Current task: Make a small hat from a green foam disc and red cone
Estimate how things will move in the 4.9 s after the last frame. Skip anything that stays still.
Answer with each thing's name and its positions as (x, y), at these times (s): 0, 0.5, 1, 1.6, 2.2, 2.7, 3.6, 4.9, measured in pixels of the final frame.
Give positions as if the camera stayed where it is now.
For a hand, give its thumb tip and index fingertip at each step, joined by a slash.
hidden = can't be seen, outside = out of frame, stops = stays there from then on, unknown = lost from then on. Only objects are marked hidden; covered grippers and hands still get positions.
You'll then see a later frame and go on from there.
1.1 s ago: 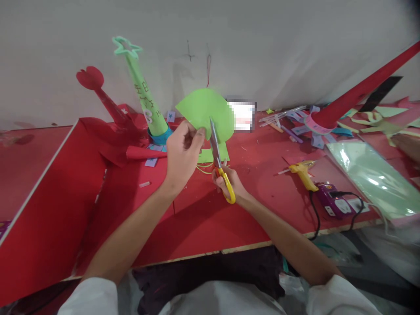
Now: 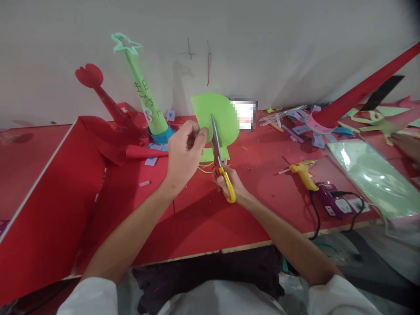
green foam disc: (216, 117) (220, 121) (220, 122) (222, 128) (223, 133) (226, 136) (222, 137) (220, 141)
left hand: (209, 128)/(199, 144) (211, 133)/(201, 147) (207, 129)/(200, 145) (206, 136)/(200, 148) (205, 136)/(200, 146) (212, 138)/(205, 149) (205, 135)/(202, 146) (204, 137)/(201, 145)

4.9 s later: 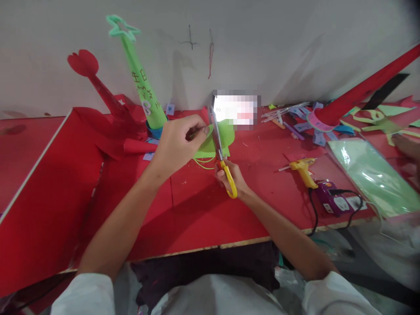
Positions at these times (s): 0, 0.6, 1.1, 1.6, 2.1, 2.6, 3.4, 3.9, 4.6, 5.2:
scissors with yellow and red handles: (221, 159) (227, 157) (222, 159) (202, 159) (189, 179) (190, 183) stops
green foam disc: (222, 135) (225, 143) (225, 143) (225, 143) (225, 143) (224, 142) (228, 141) (219, 145) (224, 142) (224, 142)
left hand: (204, 131)/(201, 139) (185, 143)/(193, 131) unknown
right hand: (218, 173)/(219, 174) (224, 164)/(221, 169) (218, 167)/(217, 171) (209, 172)/(211, 165) (197, 187)/(198, 176) (233, 155)/(224, 143) (232, 145)/(239, 146) (231, 145)/(230, 147) (237, 142)/(239, 151) unknown

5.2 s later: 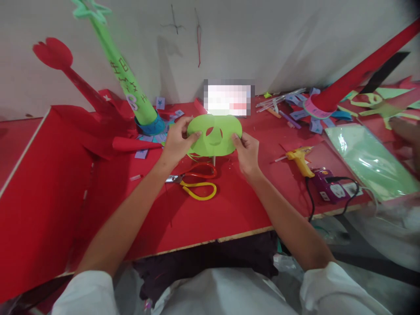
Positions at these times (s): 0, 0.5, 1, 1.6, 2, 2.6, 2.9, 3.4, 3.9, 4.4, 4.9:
scissors with yellow and red handles: (184, 179) (184, 179) (184, 179) (184, 179) (184, 179) (184, 179) (182, 181) (192, 164) (207, 169) (205, 166) (210, 161)
green foam disc: (215, 136) (215, 137) (215, 141) (210, 137) (211, 141) (190, 124) (177, 114) (102, 65) (113, 71) (127, 75) (166, 101)
left hand: (205, 132)/(198, 124) (204, 124)/(193, 135) (212, 134)/(210, 135) (203, 136)/(198, 119) (207, 138)/(204, 135) (188, 113)/(181, 119) (178, 104)/(165, 111) (77, 54)/(90, 85) (94, 58)/(105, 94) (101, 59)/(107, 89) (162, 91)/(152, 99)

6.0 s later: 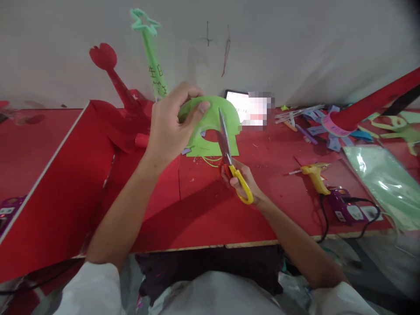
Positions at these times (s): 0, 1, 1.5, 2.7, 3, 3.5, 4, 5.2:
scissors with yellow and red handles: (230, 164) (228, 164) (227, 165) (226, 166) (225, 166) (225, 167) (223, 169) (233, 159)
green foam disc: (211, 117) (210, 120) (210, 121) (207, 123) (207, 125) (204, 128) (206, 132) (215, 113)
left hand: (214, 102)/(204, 109) (211, 102)/(199, 114) (211, 102)/(202, 116) (213, 106)/(198, 116) (209, 105)/(200, 116) (209, 108)/(201, 118) (215, 117)/(203, 124) (207, 107)/(199, 112)
right hand: (233, 182)/(228, 178) (230, 184)/(226, 174) (230, 184)/(225, 177) (228, 183)/(230, 179) (225, 184)/(229, 179) (222, 186)/(229, 177) (224, 188)/(223, 178) (233, 175)/(230, 172)

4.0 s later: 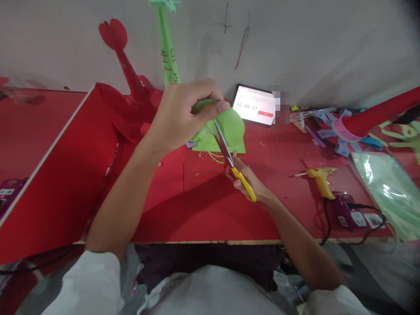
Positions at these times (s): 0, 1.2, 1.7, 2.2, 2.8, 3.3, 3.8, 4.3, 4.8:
scissors with yellow and red handles: (232, 165) (244, 156) (243, 157) (241, 158) (240, 158) (238, 159) stops
green foam disc: (223, 123) (234, 103) (234, 106) (231, 106) (230, 110) (228, 112) (228, 114) (227, 116) (226, 117)
left hand: (236, 108)/(219, 115) (228, 96)/(215, 102) (225, 84)/(209, 105) (218, 93)/(207, 106) (220, 99)/(209, 111) (219, 98)/(208, 111) (230, 98)/(214, 110) (223, 96)/(218, 111) (227, 99)/(219, 112)
right hand: (233, 184)/(230, 174) (243, 172)/(237, 169) (242, 174)/(238, 169) (241, 175)/(238, 171) (240, 173)/(237, 169) (238, 176)/(238, 171) (239, 176)/(237, 171) (233, 176)/(237, 170) (237, 176)/(235, 171)

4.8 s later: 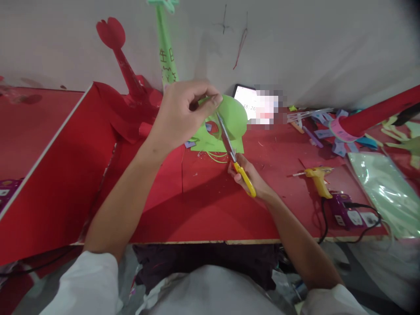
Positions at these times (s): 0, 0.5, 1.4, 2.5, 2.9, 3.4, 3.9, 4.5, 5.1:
scissors with yellow and red handles: (234, 160) (235, 161) (232, 162) (226, 166) (210, 174) (206, 179) stops
green foam disc: (225, 117) (225, 119) (221, 126) (217, 126) (219, 113) (227, 137) (238, 146) (231, 142) (242, 139)
left hand: (225, 99)/(218, 112) (225, 99)/(217, 111) (225, 108)/(221, 117) (219, 103)/(213, 116) (214, 89)/(202, 95) (224, 114)/(225, 107) (240, 130)/(231, 134) (223, 128)/(219, 128) (225, 182)/(232, 176)
right hand: (235, 176)/(234, 171) (233, 176)/(235, 171) (233, 179)/(235, 171) (219, 183)/(232, 173) (214, 180)/(222, 171) (230, 162)/(228, 157) (243, 150)/(246, 155) (246, 147)/(248, 152) (253, 143)/(254, 150)

